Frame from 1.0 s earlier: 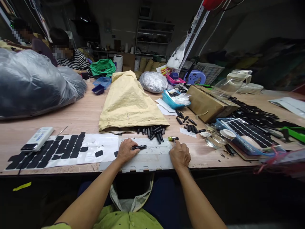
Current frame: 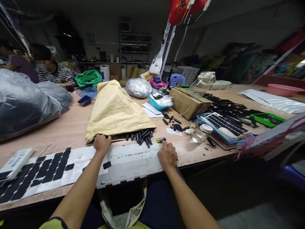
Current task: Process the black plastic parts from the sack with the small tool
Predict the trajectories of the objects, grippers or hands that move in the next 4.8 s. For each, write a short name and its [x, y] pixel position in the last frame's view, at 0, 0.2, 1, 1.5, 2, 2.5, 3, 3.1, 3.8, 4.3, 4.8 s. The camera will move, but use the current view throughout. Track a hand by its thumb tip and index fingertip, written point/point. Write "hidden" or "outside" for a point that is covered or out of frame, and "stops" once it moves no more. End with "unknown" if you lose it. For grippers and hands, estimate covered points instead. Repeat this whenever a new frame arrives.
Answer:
small hammer with yellow-green tip: [162, 141] [162, 141] [164, 142] [132, 158] [143, 154] [164, 140] [164, 141] [164, 141] [164, 140] [163, 142] [133, 158]
black plastic tube part: hidden hidden hidden hidden hidden hidden hidden hidden [127, 145] [130, 159] [128, 160]
left hand: [109, 136]/[106, 139] [108, 138]/[106, 139] [131, 159]/[131, 156] [130, 159]/[131, 157] [130, 159]/[131, 157] [131, 158]/[131, 157] [128, 199]/[131, 191] [131, 179]/[132, 173] [128, 147]/[126, 147] [128, 161]/[127, 159] [128, 163]/[128, 160]
right hand: [164, 148]/[164, 142] [164, 147]/[164, 142] [165, 148]/[164, 142] [138, 164]/[133, 156] [146, 159]/[143, 152] [167, 146]/[166, 141] [166, 146]/[166, 142] [166, 146]/[166, 142] [166, 146]/[166, 141] [165, 147]/[164, 142] [136, 164]/[132, 155]

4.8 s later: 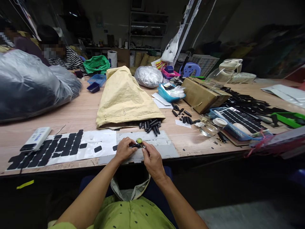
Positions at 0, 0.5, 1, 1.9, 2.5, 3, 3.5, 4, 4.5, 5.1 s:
small hammer with yellow-green tip: [142, 144] [143, 145] [174, 133] [173, 131] [173, 131] [172, 132] [143, 145] [144, 147] [174, 135] [173, 131]
black plastic tube part: hidden hidden hidden hidden [140, 131] [140, 146] [137, 146] [137, 146] [140, 146] [136, 174]
left hand: [135, 148]/[135, 145] [135, 148]/[135, 145] [137, 147]/[137, 144] [141, 131]/[139, 131] [140, 135]/[138, 136] [138, 148]/[138, 145] [137, 148]/[138, 145] [137, 148]/[138, 145] [138, 148]/[138, 145] [131, 174]/[135, 172]
right hand: [144, 149]/[140, 141] [147, 149]/[143, 142] [176, 138]/[175, 133] [175, 137]/[175, 133] [175, 137]/[175, 132] [174, 138]/[173, 132] [147, 152]/[142, 144] [149, 152]/[144, 145] [178, 140]/[176, 135] [175, 137]/[174, 133]

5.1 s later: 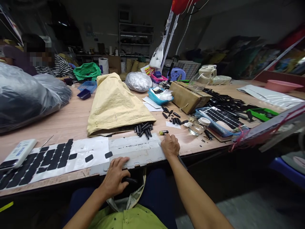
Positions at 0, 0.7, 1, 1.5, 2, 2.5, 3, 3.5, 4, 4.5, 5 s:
small hammer with yellow-green tip: [164, 134] [164, 133] [164, 133] [164, 134] [155, 138] [139, 148] [156, 139] [165, 134] stops
black plastic tube part: hidden hidden [147, 128] [133, 148] [134, 149] [133, 149] [134, 149] [134, 150] hidden hidden hidden
left hand: [125, 182]/[129, 179] [148, 129]/[145, 128] [147, 130]/[145, 130] [133, 151]/[133, 146] [134, 151]/[134, 148] [134, 151]/[134, 148] [134, 152]/[133, 149] [135, 152]/[134, 150] [128, 184]/[129, 179] [150, 135]/[146, 137] [132, 151]/[131, 150]
right hand: [166, 139]/[165, 135] [166, 139]/[166, 135] [166, 139]/[165, 135] [165, 139]/[165, 135] [156, 144]/[155, 137] [143, 153]/[138, 146] [158, 145]/[156, 139] [166, 140]/[166, 135] stops

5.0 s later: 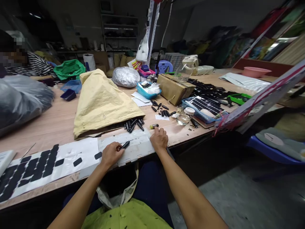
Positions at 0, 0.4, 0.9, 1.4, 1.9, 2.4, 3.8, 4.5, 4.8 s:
small hammer with yellow-green tip: [154, 127] [154, 128] [129, 145] [131, 143] [156, 130] [156, 127] [157, 126] [157, 127] [155, 128]
black plastic tube part: [124, 146] [123, 145] [123, 147] [124, 147] [124, 147] [125, 159] hidden hidden hidden
left hand: [123, 149]/[122, 148] [123, 147]/[122, 145] [123, 149]/[124, 146] [123, 150]/[123, 147] [124, 150]/[123, 146] [126, 162]/[126, 158] [127, 147]/[125, 153] [128, 150]/[127, 146] [126, 149]/[126, 147]
right hand: [155, 133]/[155, 128] [156, 133]/[155, 128] [133, 151]/[128, 144] [135, 149]/[130, 142] [159, 135]/[157, 129] [157, 133]/[157, 128] stops

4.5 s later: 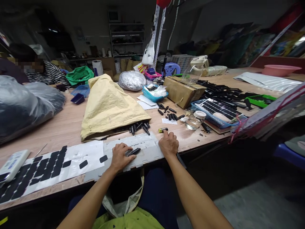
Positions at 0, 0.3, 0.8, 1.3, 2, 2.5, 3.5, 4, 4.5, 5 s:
small hammer with yellow-green tip: [163, 131] [161, 131] [138, 147] [139, 148] [151, 145] [158, 136] [163, 131] [163, 130] [163, 131] [146, 141]
left hand: [133, 154]/[132, 150] [131, 153]/[131, 151] [132, 154]/[132, 152] [132, 154]/[131, 153] [132, 154]/[132, 152] [131, 153]/[130, 152] [133, 136]/[130, 137] [133, 133]/[131, 134] [129, 156]/[127, 152] [130, 154]/[129, 151]
right hand: [164, 136]/[164, 131] [164, 137]/[162, 132] [142, 152]/[138, 146] [144, 155]/[138, 148] [153, 150]/[151, 144] [162, 141]/[159, 136] [164, 137]/[164, 132] [164, 137]/[164, 132] [164, 137]/[164, 132] [150, 145]/[146, 138]

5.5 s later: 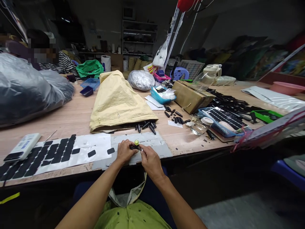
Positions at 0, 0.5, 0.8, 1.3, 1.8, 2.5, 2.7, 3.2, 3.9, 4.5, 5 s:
small hammer with yellow-green tip: [138, 146] [156, 138] [170, 133] [170, 132] [170, 132] [169, 132] [170, 133] [148, 141] [139, 146] [168, 131] [168, 130]
black plastic tube part: hidden hidden hidden hidden hidden [136, 147] [136, 147] [136, 147] [134, 148] [136, 148] [133, 177]
left hand: [136, 149]/[135, 147] [136, 150]/[136, 148] [136, 150]/[136, 149] [133, 182]/[135, 171] [142, 128]/[139, 131] [133, 150]/[134, 147] [134, 150]/[134, 147] [134, 150]/[134, 147] [134, 150]/[134, 147] [134, 150]/[134, 148] [126, 177]/[130, 175]
right hand: [144, 151]/[138, 144] [160, 143]/[156, 137] [172, 139]/[170, 134] [170, 138]/[170, 133] [170, 138]/[171, 133] [170, 138]/[170, 134] [170, 138]/[170, 134] [152, 145]/[149, 139] [145, 151]/[140, 144] [171, 137]/[169, 132] [170, 136]/[169, 131]

